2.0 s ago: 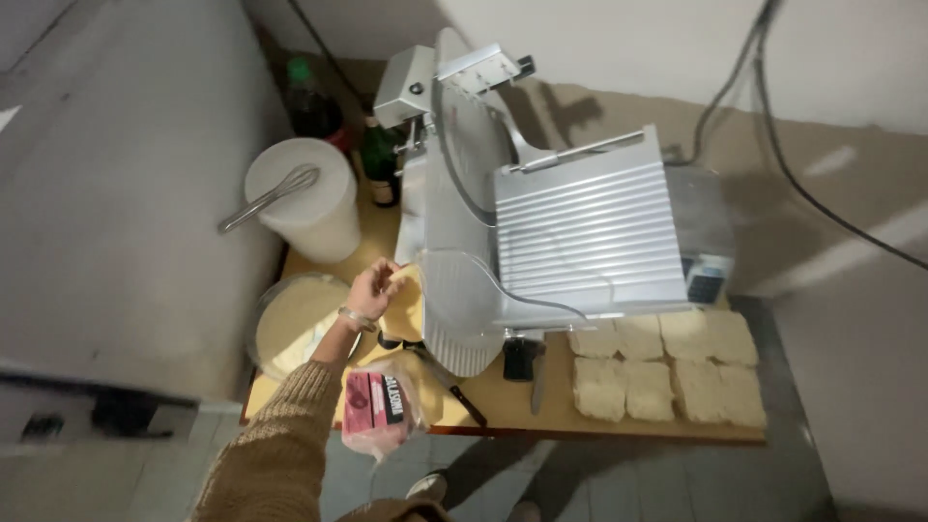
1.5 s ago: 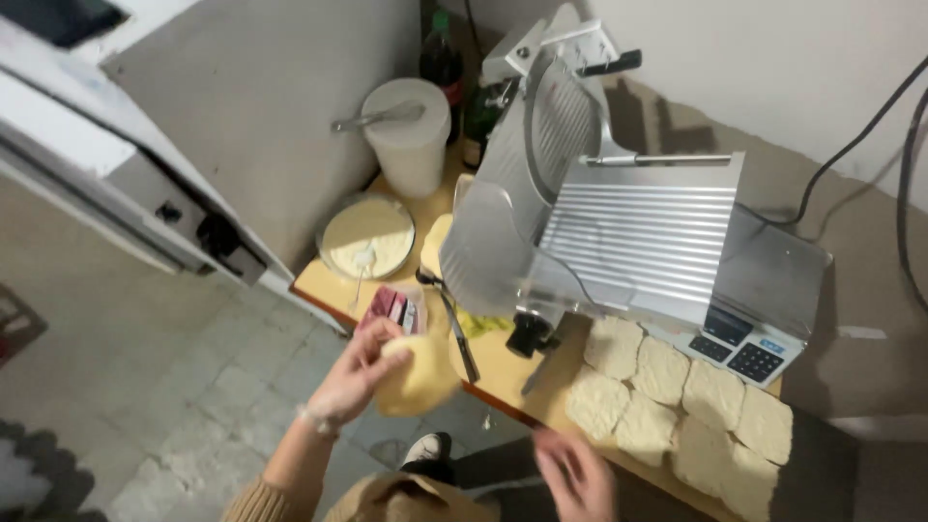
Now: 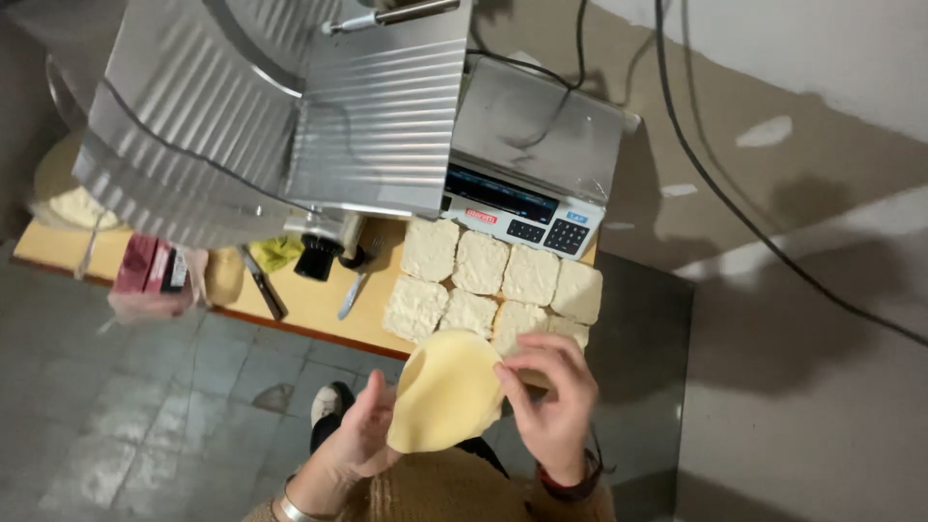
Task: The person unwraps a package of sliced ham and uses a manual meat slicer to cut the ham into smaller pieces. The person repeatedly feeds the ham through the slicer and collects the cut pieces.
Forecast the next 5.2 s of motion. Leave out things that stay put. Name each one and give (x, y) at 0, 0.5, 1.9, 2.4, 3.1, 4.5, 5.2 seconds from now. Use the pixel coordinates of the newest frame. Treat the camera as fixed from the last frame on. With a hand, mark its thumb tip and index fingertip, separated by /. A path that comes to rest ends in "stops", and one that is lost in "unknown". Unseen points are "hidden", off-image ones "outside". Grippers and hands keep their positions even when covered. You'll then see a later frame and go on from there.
small stack of cheese slices: (445, 391) (461, 386) (362, 397) (407, 368) (402, 364) (363, 385) (406, 377)
yellow cheese slice: hidden (467, 390) (470, 301) stops
yellow cheese slice: hidden hidden hidden hidden (406, 369) (461, 327) (464, 328)
left hand: (380, 376)/(443, 385) (381, 349)/(468, 353) (290, 404)/(352, 390) (330, 371)/(395, 367) (321, 342)/(404, 337) (266, 402)/(351, 383) (331, 399)/(398, 383)
right hand: (499, 372)/(509, 365) (494, 443)/(490, 439) (482, 298)/(488, 292) (451, 331)/(451, 320) (413, 406)/(416, 404) (467, 316)/(471, 309) (446, 344)/(452, 324)

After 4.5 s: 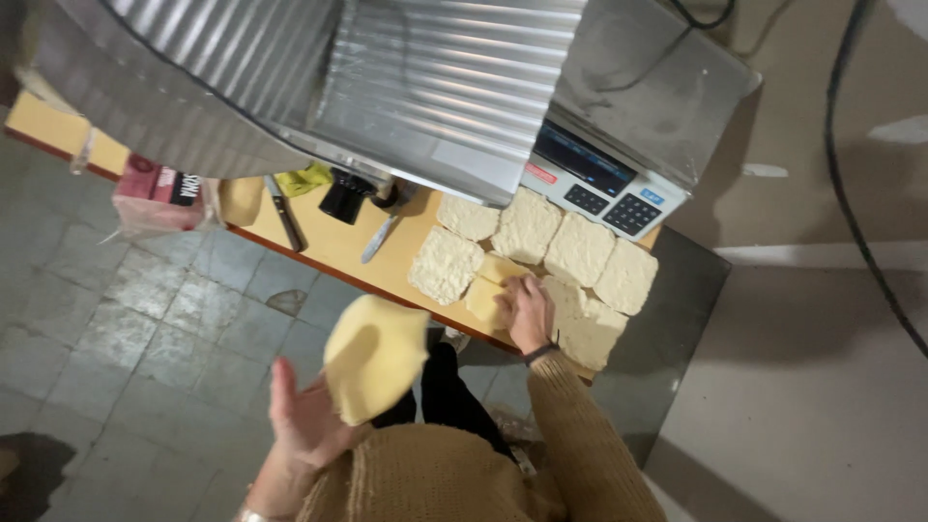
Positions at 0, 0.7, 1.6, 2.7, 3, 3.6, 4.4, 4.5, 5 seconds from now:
small stack of cheese slices: (376, 357) (423, 371) (445, 367) (395, 361) (410, 350) (435, 362) (420, 353) (424, 358) (354, 330)
yellow cheese slice: hidden hidden (448, 375) (530, 208) stops
yellow cheese slice: hidden hidden hidden hidden hidden hidden (425, 377) (430, 376) (526, 289)
left hand: (269, 366)/(363, 350) (339, 382)/(413, 364) (357, 340)/(451, 345) (308, 376)/(391, 351) (320, 361)/(394, 347) (361, 380)/(428, 356) (330, 315)/(438, 321) (342, 325)/(447, 331) (265, 340)/(373, 319)
right hand: (498, 294)/(504, 287) (477, 352)/(488, 329) (450, 417)/(457, 397) (542, 201)/(553, 189) (522, 223)/(535, 214) (476, 341)/(486, 328) (417, 443)/(421, 424) (427, 413)/(437, 385) (534, 293)/(537, 287)

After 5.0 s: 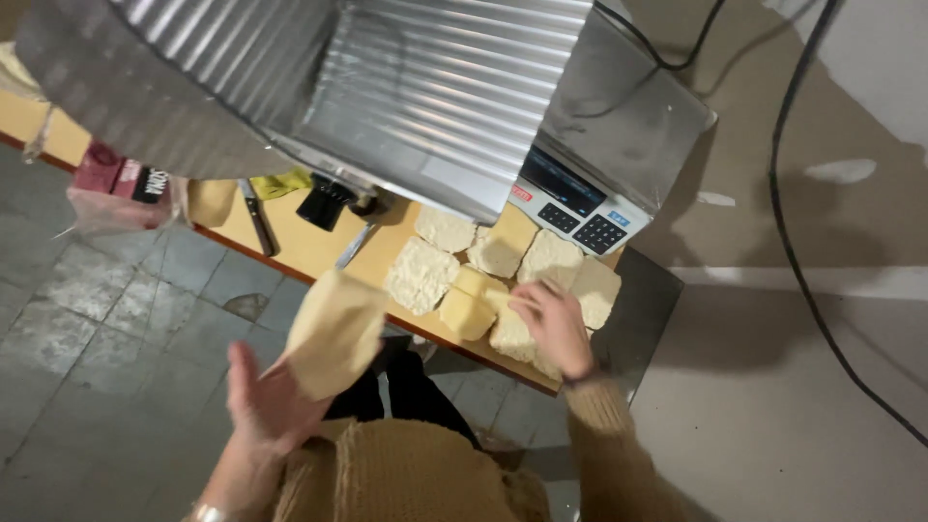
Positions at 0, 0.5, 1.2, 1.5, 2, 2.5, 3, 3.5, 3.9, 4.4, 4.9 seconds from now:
small stack of cheese slices: (335, 335) (350, 368) (412, 355) (441, 355) (566, 348) (599, 275) (607, 279) stops
yellow cheese slice: (502, 299) (491, 251) (498, 253) stops
yellow cheese slice: hidden hidden hidden hidden hidden hidden hidden hidden hidden (101, 8) (125, 25)
left hand: (241, 344)/(352, 325) (256, 389)/(353, 346) (366, 357)/(407, 340) (423, 358)/(416, 316) (561, 344)/(570, 337) (591, 260)/(589, 243) (570, 310)/(564, 287) (270, 343)/(249, 328) (113, 323)/(96, 316) (95, 312)/(76, 303) (114, 323)/(89, 282)
right hand: (511, 303)/(513, 297) (499, 246)/(508, 236) (444, 349)/(447, 339) (466, 372)/(494, 331) (594, 357)/(602, 350) (628, 274)/(640, 278) (589, 322)/(593, 326) (283, 333)/(292, 327) (133, 141)/(138, 132) (112, 82)/(111, 63) (144, 69)/(143, 61)

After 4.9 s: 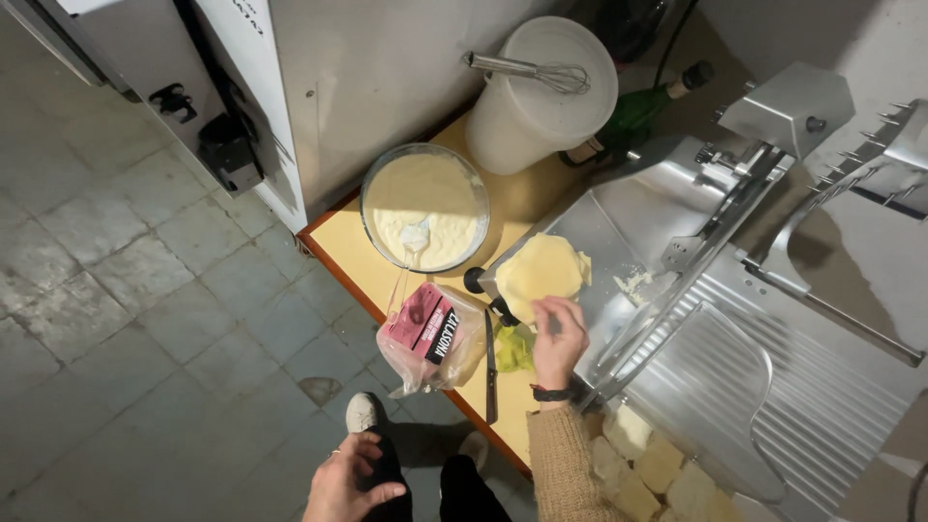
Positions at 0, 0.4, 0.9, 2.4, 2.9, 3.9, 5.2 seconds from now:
yellow cheese slice: (539, 281) (481, 364) (536, 501) outside outside stops
yellow cheese slice: hidden hidden hidden hidden hidden (559, 287) (404, 419)
left hand: (401, 490)/(375, 434) (450, 448)/(424, 406) outside/(542, 477) outside/(749, 520) outside (342, 445)/(322, 437) (355, 394)/(404, 395)
right hand: (534, 310)/(536, 305) (538, 350)/(534, 347) outside/(572, 488) outside outside (539, 313)/(544, 312) (566, 315)/(567, 311)

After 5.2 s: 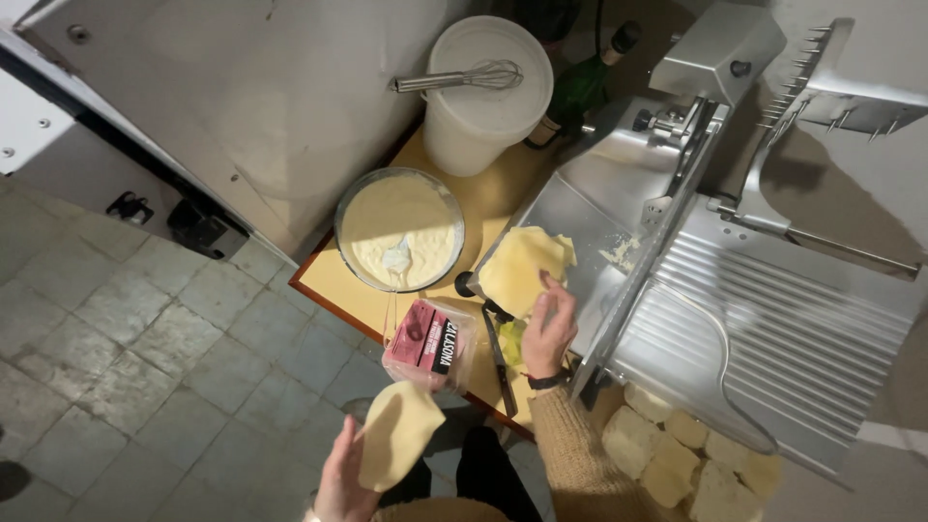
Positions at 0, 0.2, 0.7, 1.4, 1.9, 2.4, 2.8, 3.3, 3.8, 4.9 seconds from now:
yellow cheese slice: (397, 432) (409, 424) (475, 517) outside outside outside outside outside outside hidden
yellow cheese slice: (519, 278) (504, 307) (463, 428) (694, 515) (737, 504) (750, 501) stops
left hand: (344, 419)/(395, 409) (375, 403)/(412, 390) (435, 446)/(467, 429) (580, 491)/(583, 479) outside outside outside outside (755, 508)/(764, 485) (521, 521)/(502, 509)
right hand: (533, 299)/(534, 294) (528, 327)/(529, 319) (484, 472)/(496, 448) outside (794, 516)/(794, 511) outside outside outside outside (577, 493)/(574, 479)

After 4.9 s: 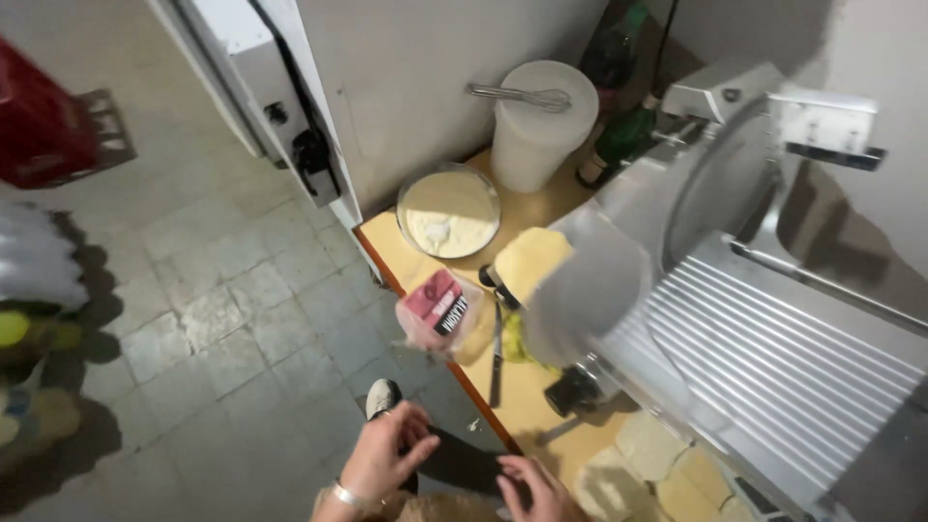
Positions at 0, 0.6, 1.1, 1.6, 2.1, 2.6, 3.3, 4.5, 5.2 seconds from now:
pink package of sliced ham: (441, 312) (441, 302) (450, 321) (442, 351) (433, 369) (443, 348) (462, 350) (459, 359) (453, 367)
left hand: (437, 443)/(425, 426) (455, 293)/(453, 278) (441, 275)/(443, 267) (414, 317)/(403, 306) (415, 304)/(429, 304) (413, 276)/(433, 289) (420, 359)/(418, 274) (372, 301)/(377, 296) (432, 300)/(446, 310)
right hand: (510, 474)/(510, 457) (460, 396)/(469, 378) unknown

